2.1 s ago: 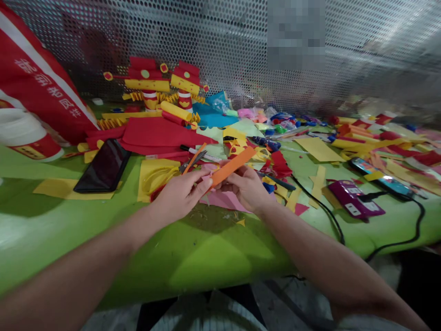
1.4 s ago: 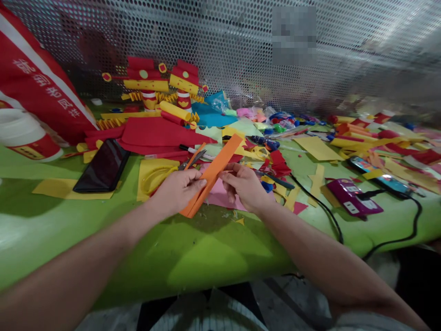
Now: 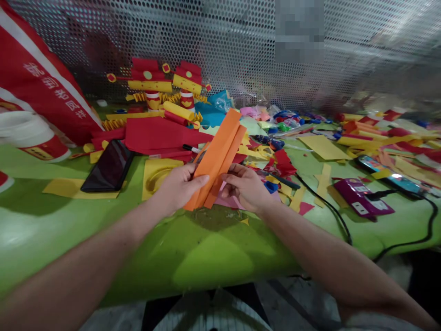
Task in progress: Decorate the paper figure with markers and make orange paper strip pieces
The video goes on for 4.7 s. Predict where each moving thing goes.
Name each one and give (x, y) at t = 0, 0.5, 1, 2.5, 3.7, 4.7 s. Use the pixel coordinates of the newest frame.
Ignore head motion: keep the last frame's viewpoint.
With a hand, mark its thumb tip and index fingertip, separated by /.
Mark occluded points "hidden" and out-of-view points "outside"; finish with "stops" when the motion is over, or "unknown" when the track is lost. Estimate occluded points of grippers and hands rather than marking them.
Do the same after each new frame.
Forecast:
creased orange paper sheet: (218, 158) (223, 155) (225, 152) (215, 152) (218, 154) (220, 167)
left hand: (211, 178)/(215, 175) (209, 174)/(212, 171) (212, 176)/(216, 170) (200, 166)/(203, 160) (196, 164)/(199, 158) (192, 160)/(190, 149)
right hand: (219, 176)/(221, 172) (217, 178)/(220, 174) (219, 171)/(221, 167) (236, 158)/(233, 158) (239, 158)/(238, 160) (226, 175)/(225, 167)

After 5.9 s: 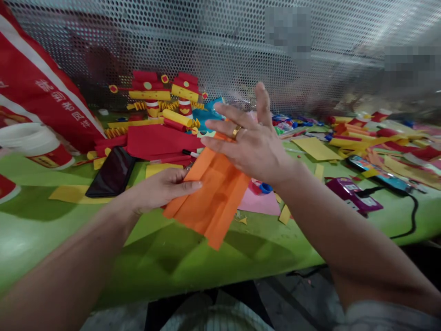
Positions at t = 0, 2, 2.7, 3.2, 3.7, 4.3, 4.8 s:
creased orange paper sheet: hidden (220, 191) (200, 194) (213, 155) (223, 139) (244, 158) (241, 157)
right hand: (219, 143)/(204, 143) (242, 166)/(250, 169) (222, 192)/(225, 196) (223, 168)/(229, 173) (227, 159)/(230, 164) (221, 173)/(222, 171) (244, 162)/(250, 160)

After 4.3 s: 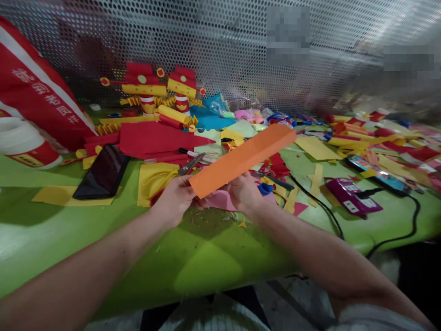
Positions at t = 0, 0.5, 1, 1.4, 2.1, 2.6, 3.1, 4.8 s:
creased orange paper sheet: (243, 159) (240, 157) (241, 159) (226, 142) (237, 152) (251, 147) (261, 143) (255, 142)
left hand: (208, 192)/(210, 190) (202, 186)/(202, 191) (202, 184)/(200, 190) (203, 180)/(203, 183) (190, 167)/(179, 185) (163, 186)/(168, 179) (171, 181)/(173, 165) unknown
right hand: (218, 175)/(220, 172) (243, 163)/(249, 160) (262, 151)/(267, 150) (236, 154)/(234, 156) (226, 167)/(227, 169) (238, 160)/(238, 160) (244, 155)/(244, 154) (239, 157)/(237, 160)

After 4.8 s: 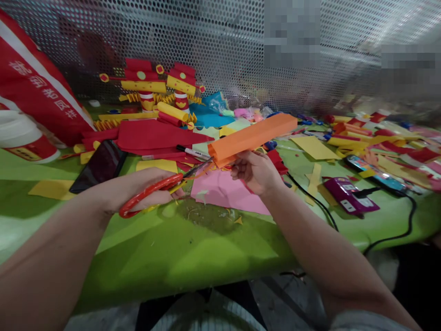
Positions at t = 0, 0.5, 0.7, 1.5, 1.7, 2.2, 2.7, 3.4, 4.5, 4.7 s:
creased orange paper sheet: (252, 139) (256, 137) (248, 130) (270, 128) (260, 132) (227, 150) (206, 163) (202, 189) (204, 198) (203, 196)
scissors with red and yellow handles: hidden hidden hidden (163, 171) (161, 170) (148, 196) stops
right hand: (235, 154)/(233, 156) (238, 152)/(238, 153) (242, 151)/(241, 153) (245, 149)/(246, 150) (239, 153)/(240, 153) (213, 176)/(213, 177) (244, 145)/(248, 132) (225, 167)/(221, 171) (219, 180)/(210, 167) (219, 179)/(212, 173)

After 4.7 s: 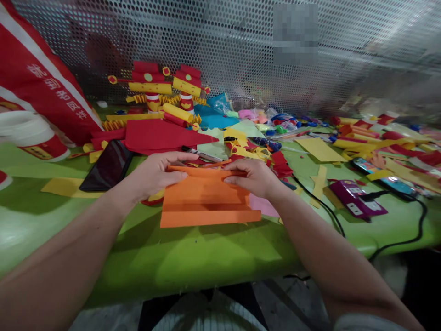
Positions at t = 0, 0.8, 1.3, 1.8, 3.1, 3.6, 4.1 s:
creased orange paper sheet: (208, 196) (209, 187) (197, 188) (218, 143) (266, 130) (275, 128) (278, 128)
scissors with red and yellow handles: (156, 194) (156, 194) (156, 194) (156, 194) (156, 194) (173, 166) hidden
left hand: (191, 177)/(198, 164) (189, 173)/(193, 164) (178, 146)/(184, 144) (226, 186)/(210, 157) (159, 182)/(162, 169) (167, 175)/(164, 155) unknown
right hand: (224, 179)/(217, 174) (225, 174)/(213, 169) (224, 184)/(227, 187) (222, 160)/(228, 165) (242, 151)/(247, 151) (251, 148)/(254, 147) (251, 144)/(255, 147)

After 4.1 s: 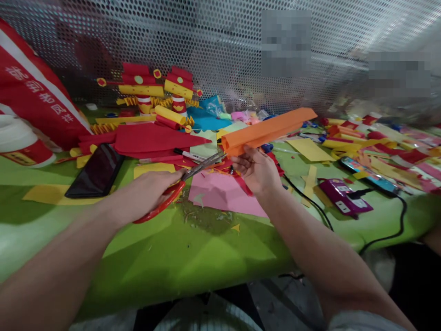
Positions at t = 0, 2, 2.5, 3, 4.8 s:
creased orange paper sheet: (267, 131) (253, 136) (254, 142) (252, 140) (252, 135)
scissors with red and yellow handles: hidden (180, 185) (180, 185) (180, 185) (164, 185)
right hand: (242, 146)/(246, 150) (229, 155)/(233, 157) (229, 158)/(230, 160) (227, 158)/(227, 160) (235, 154)/(238, 154)

